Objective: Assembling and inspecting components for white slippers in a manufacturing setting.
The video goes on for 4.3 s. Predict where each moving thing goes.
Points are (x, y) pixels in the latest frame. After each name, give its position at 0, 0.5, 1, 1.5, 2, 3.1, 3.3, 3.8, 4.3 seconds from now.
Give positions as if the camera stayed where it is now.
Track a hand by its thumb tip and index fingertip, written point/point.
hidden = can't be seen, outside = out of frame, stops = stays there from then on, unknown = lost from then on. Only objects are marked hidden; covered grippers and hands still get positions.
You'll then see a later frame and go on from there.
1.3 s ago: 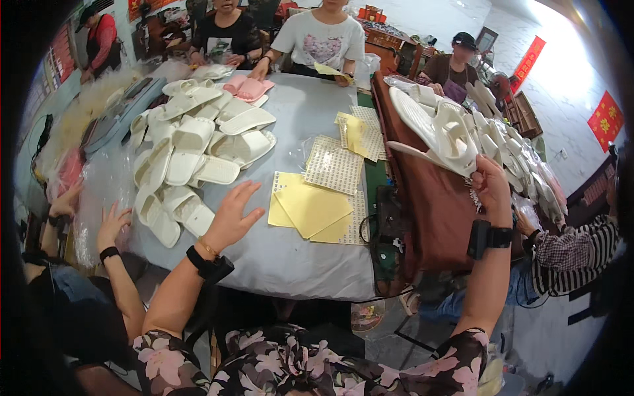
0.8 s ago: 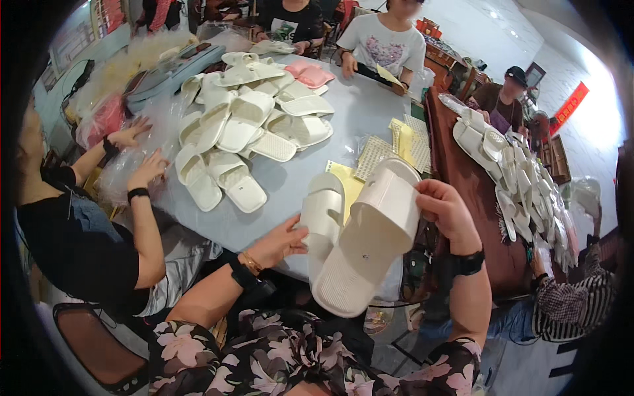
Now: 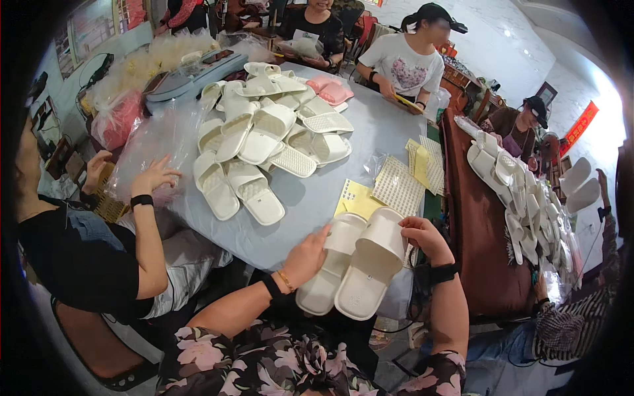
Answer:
white slipper: (330, 263) (306, 237) (307, 232) stops
white slipper: (372, 262) (350, 246) stops
left hand: (321, 252)/(325, 224) (292, 229)/(294, 212) (332, 275)/(335, 256) (333, 278)/(334, 256) (333, 277)/(335, 256) (333, 277)/(334, 256) (333, 274)/(335, 255) (342, 254)/(337, 237) (349, 244)/(336, 230)
right hand: (402, 231)/(397, 228) (367, 222)/(364, 210) (352, 258)/(352, 255) (348, 260)/(350, 259) (352, 260)/(354, 258) (348, 257)/(355, 254) (346, 258)/(355, 253) (366, 259)/(365, 257) (375, 255)/(374, 255)

